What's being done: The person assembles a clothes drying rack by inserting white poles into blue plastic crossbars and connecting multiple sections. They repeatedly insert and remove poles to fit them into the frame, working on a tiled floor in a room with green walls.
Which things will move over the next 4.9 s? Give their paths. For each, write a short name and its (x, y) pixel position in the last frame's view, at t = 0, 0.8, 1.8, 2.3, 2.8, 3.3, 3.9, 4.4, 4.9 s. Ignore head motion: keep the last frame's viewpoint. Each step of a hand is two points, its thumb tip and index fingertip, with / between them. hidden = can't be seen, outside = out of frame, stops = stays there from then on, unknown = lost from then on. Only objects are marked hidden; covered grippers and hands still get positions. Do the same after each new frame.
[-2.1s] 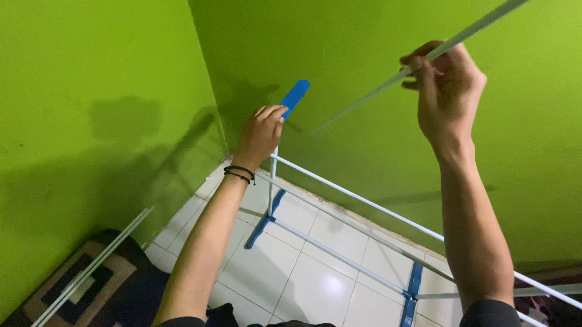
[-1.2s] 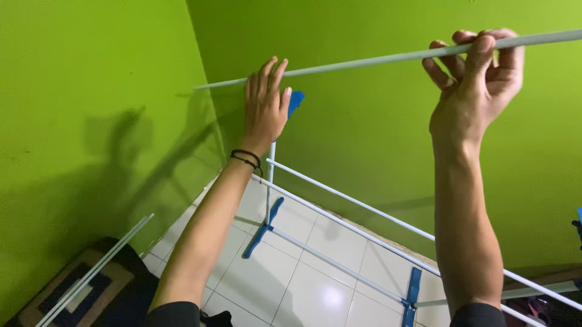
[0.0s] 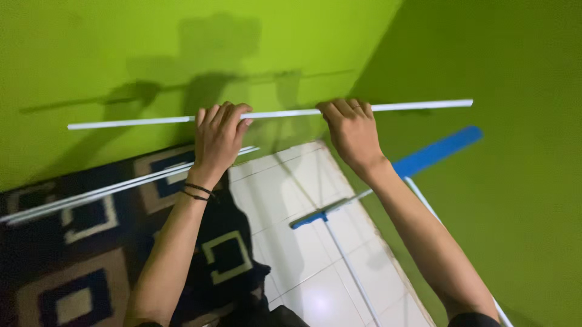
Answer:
white pole: (271, 114) (149, 178) (146, 177) (139, 176) (139, 176) (139, 176) hidden hidden hidden
white pole: (435, 216) (435, 216) (435, 216) (435, 216) (435, 216) (435, 216) (430, 240) (414, 219) (399, 207)
left hand: (250, 120)/(246, 113) (131, 193)/(135, 181) (126, 191)/(128, 184) (158, 189)/(151, 176) (282, 184)/(283, 178) (432, 248)/(440, 248) outside/(545, 322) (521, 312)/(527, 308) outside/(531, 322)
right hand: (329, 115)/(321, 109) (192, 170)/(187, 166) (197, 169)/(192, 166) (219, 179)/(215, 174) (305, 209)/(302, 202) (452, 325)/(455, 311) outside outside outside

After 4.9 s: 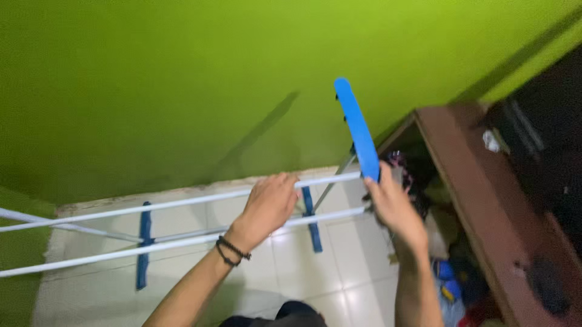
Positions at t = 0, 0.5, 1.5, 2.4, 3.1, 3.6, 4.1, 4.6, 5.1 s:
left hand: (302, 193)/(299, 182) (331, 191)/(323, 186) (325, 191)/(320, 181) (320, 190)/(314, 185) (323, 189)/(313, 185) (323, 190)/(314, 185) (331, 182)/(312, 188) (327, 189)/(313, 185) (328, 182)/(309, 190)
right hand: (370, 179)/(373, 166) (349, 183)/(356, 166) (348, 182)/(354, 169) (346, 184)/(351, 169) (346, 183)/(350, 172) (347, 183)/(356, 163) (347, 183)/(354, 166) stops

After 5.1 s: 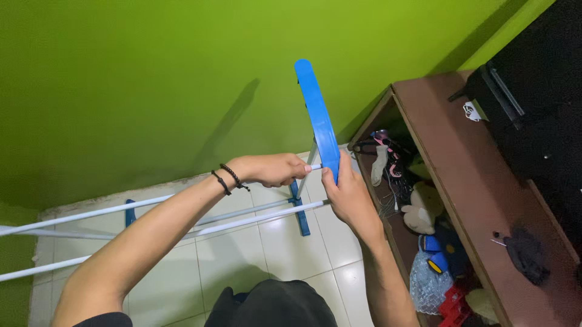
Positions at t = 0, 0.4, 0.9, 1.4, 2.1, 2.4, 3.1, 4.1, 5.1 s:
right hand: (326, 168)/(332, 152) (327, 170)/(334, 154) (325, 170)/(332, 155) (325, 168)/(332, 155) (327, 167)/(335, 152) (326, 168)/(332, 156) (323, 176)/(326, 140) (323, 176)/(327, 139) (322, 174)/(324, 135)

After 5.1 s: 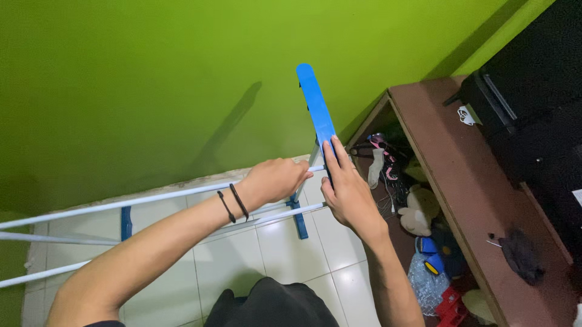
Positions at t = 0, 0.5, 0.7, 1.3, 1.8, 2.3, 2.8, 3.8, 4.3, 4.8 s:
white pole: (155, 198) (154, 202) (154, 201) (153, 198) (155, 206) (153, 197) (148, 203) (139, 206) (198, 201) (209, 151)
left hand: (311, 176)/(295, 177) (310, 169)/(290, 179) (314, 172)/(298, 181) (307, 168)/(287, 177) (310, 176)/(297, 181) (306, 177)/(291, 180) (301, 169)/(279, 178) (289, 178)/(277, 184) (318, 165)/(311, 171) (154, 115)/(197, 132)
right hand: (325, 181)/(327, 143) (325, 181)/(329, 142) (325, 182)/(329, 143) (324, 181)/(331, 142) (325, 182)/(329, 144) (325, 181)/(328, 142) (322, 181)/(326, 142) (323, 180)/(326, 139) (315, 181)/(325, 144) (255, 188)/(251, 154)

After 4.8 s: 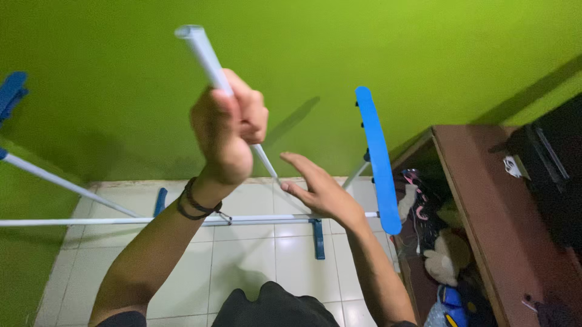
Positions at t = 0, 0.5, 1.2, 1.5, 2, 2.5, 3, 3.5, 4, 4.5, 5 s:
white pole: (250, 138) (183, 175) (227, 174) (194, 181) (184, 201) (98, 314) outside outside outside outside outside
left hand: (214, 100)/(242, 121) outside (17, 254)/outside (152, 207)/(142, 196) (127, 256)/(120, 247) outside outside outside outside outside outside
right hand: (282, 185)/(283, 154) (279, 183)/(278, 172) (288, 159)/(286, 152) (272, 164)/(269, 156) (220, 193)/(213, 186) outside outside outside outside outside outside

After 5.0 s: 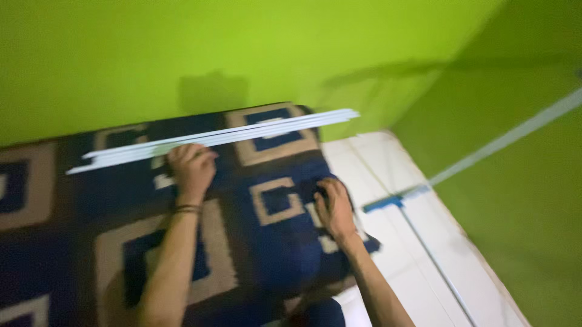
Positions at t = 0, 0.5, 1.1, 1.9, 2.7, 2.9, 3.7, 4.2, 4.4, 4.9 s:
left hand: (208, 151)/(213, 158) (352, 194)/(355, 195) (579, 96)/(564, 87) (534, 94)/(508, 112) (526, 99)/(501, 117) (526, 99)/(500, 119) (547, 107)/(561, 91) (573, 99)/(574, 92) (574, 96)/(572, 92) (568, 95)/(568, 89)
right hand: (318, 197)/(319, 190) (474, 274)/(484, 264) outside (551, 140)/(542, 160) (540, 141)/(537, 167) (543, 141)/(537, 166) (549, 134)/(535, 154) (548, 160)/(548, 146) (549, 136)/(539, 144) (545, 154)/(540, 160)

